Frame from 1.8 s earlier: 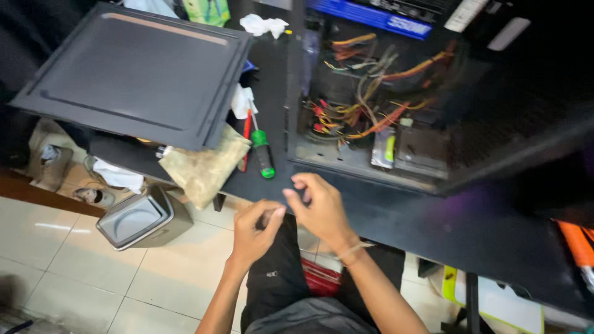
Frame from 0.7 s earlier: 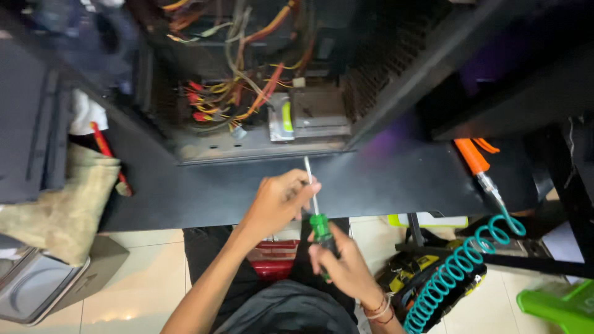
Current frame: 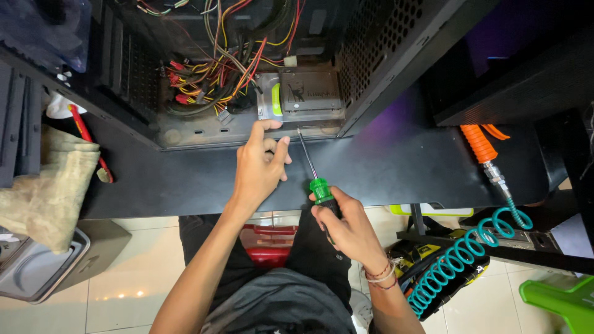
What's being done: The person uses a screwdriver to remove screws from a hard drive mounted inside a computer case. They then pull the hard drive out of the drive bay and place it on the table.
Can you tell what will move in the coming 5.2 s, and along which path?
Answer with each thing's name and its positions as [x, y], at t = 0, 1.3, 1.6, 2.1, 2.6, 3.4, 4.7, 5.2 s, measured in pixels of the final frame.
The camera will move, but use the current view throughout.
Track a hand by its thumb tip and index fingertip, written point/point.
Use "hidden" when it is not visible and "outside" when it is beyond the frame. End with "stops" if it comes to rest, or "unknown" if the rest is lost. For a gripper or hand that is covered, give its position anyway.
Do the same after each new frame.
green and black screwdriver: [319, 188] [318, 187] [312, 188] [308, 188] [310, 187] [307, 189] [309, 198] [315, 190]
left hand: [284, 146]/[280, 135] [287, 145]/[283, 133] [286, 143]/[284, 131] [282, 140]/[284, 133] [283, 142]/[284, 133] [279, 139]/[266, 144] [316, 193]/[314, 168] [330, 195]/[315, 182]
right hand: [318, 213]/[312, 215] [317, 210]/[307, 207] [314, 204]/[300, 207] [301, 204]/[308, 213] [306, 203]/[315, 211] [302, 215]/[321, 201] [305, 232]/[329, 212] [313, 229]/[318, 210]

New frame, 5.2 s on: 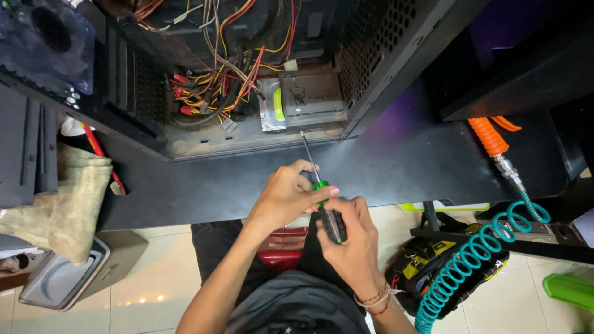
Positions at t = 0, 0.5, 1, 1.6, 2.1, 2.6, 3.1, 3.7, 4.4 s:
left hand: [338, 195]/[322, 183] [318, 197]/[321, 175] [324, 193]/[323, 180] [336, 196]/[309, 216] [339, 194]/[319, 183] [319, 197]/[325, 177] [330, 203]/[318, 198] [333, 217]/[317, 194] [326, 232]/[313, 227]
right hand: [322, 230]/[326, 211] [319, 231]/[329, 214] [323, 234]/[336, 223] [318, 230]/[336, 217] [320, 234]/[337, 209] [316, 235]/[329, 221] [308, 233]/[317, 222] [311, 238]/[335, 223] [314, 246]/[336, 234]

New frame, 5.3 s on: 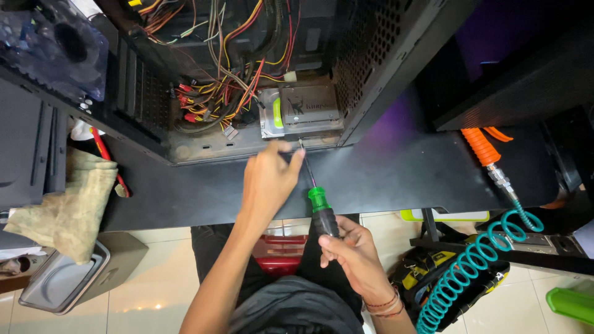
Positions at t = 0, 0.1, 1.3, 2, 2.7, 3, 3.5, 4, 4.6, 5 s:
green and black screwdriver: [317, 198] [313, 198] [343, 204] [349, 194] [348, 192] [347, 192] [338, 194] [348, 189] stops
left hand: [303, 157]/[292, 157] [305, 147]/[294, 154] [290, 150]/[297, 165] [331, 157]/[342, 161] [336, 152]/[337, 165] [338, 151]/[335, 169] [333, 152]/[340, 169] [343, 155]/[319, 176] [347, 160]/[323, 178] [346, 165]/[325, 183]
right hand: [319, 243]/[326, 254] [309, 249]/[315, 231] [342, 249]/[346, 226] [358, 229]/[345, 228] [364, 225]/[341, 219] [365, 225]/[339, 220] [337, 229]/[330, 228] [346, 225]/[361, 200] [342, 229]/[359, 211] [344, 227]/[363, 208]

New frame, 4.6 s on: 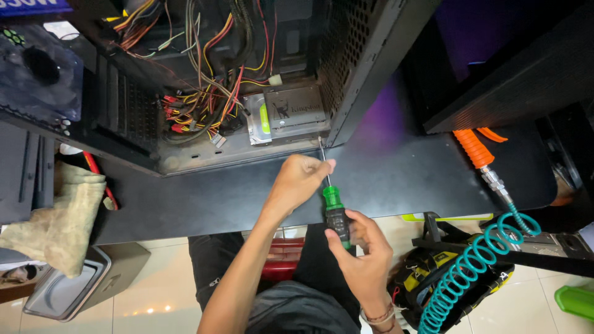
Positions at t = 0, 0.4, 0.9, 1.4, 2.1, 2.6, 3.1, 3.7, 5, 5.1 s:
green and black screwdriver: [331, 196] [333, 196] [333, 195] [329, 197] [334, 196] [338, 194] [339, 195] [338, 196] [348, 205] [346, 205]
left hand: [335, 167]/[310, 185] [334, 171]/[313, 190] [327, 174]/[340, 180] [332, 172]/[326, 195] [331, 164]/[307, 181] [338, 166]/[308, 179] [331, 163]/[317, 189] [333, 169]/[329, 194] [314, 152]/[317, 142] [311, 154]/[317, 141]
right hand: [330, 237]/[347, 218] [333, 234]/[351, 214] [337, 237]/[354, 222] [320, 245]/[348, 221] [323, 244]/[355, 226] [344, 237]/[346, 224] [339, 241]/[354, 221] [337, 241]/[351, 225] [362, 239]/[363, 227] [361, 240]/[363, 227]

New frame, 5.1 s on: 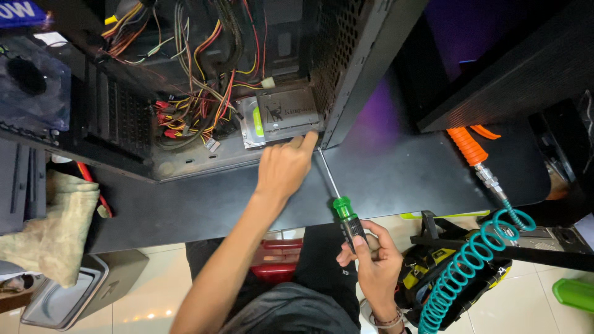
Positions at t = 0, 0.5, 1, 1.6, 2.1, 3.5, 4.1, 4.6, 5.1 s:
green and black screwdriver: [342, 207] [341, 205] [341, 205] [340, 205] [328, 204] [310, 198] [286, 177] [265, 178] [265, 178]
left hand: [305, 156]/[311, 143] [301, 151]/[303, 156] [300, 147]/[304, 153] [308, 154]/[308, 153] [268, 173]/[270, 178] [262, 163]/[257, 181] [246, 146]/[244, 145] [253, 146]/[247, 150] [254, 142]/[254, 151]
right hand: [357, 242]/[359, 228] [357, 238]/[357, 227] [357, 238]/[356, 227] [357, 239]/[356, 227] [353, 238]/[347, 224] [339, 228]/[334, 216] [320, 189]/[311, 171] [294, 186]/[283, 166] [261, 158]/[256, 134]

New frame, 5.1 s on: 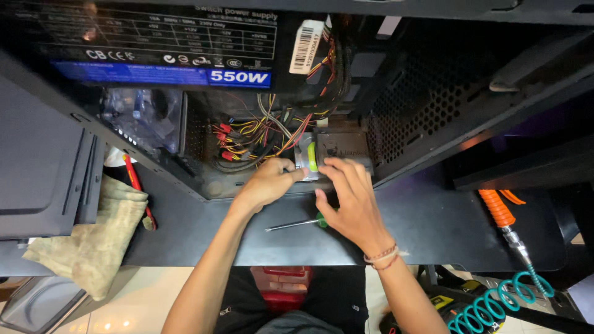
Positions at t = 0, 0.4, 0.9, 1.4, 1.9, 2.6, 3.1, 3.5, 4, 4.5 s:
silver hard drive with green label: [311, 156] [306, 161] [298, 158] [292, 158] [287, 156] [286, 155] [273, 172] [283, 221] [318, 273] [356, 258]
bundle of multicolored power cables: [259, 136] [259, 136] [259, 136] [248, 131] [242, 124] [243, 121] [246, 130] [255, 139] stops
left hand: [307, 177]/[300, 183] [294, 178]/[293, 182] [281, 174]/[285, 179] [261, 150]/[268, 173] [251, 132]/[253, 153] [253, 132]/[248, 166] [254, 156]/[256, 167] [263, 201]/[265, 215] [322, 242]/[310, 251] [325, 245]/[311, 264]
right hand: [319, 196]/[321, 174] [303, 192]/[305, 140] [301, 197]/[305, 134] [289, 198]/[287, 140] [285, 196]/[277, 143] [283, 196]/[271, 139] [263, 212]/[256, 153] [282, 265]/[286, 200] [352, 267]/[340, 251] [394, 284]/[382, 259]

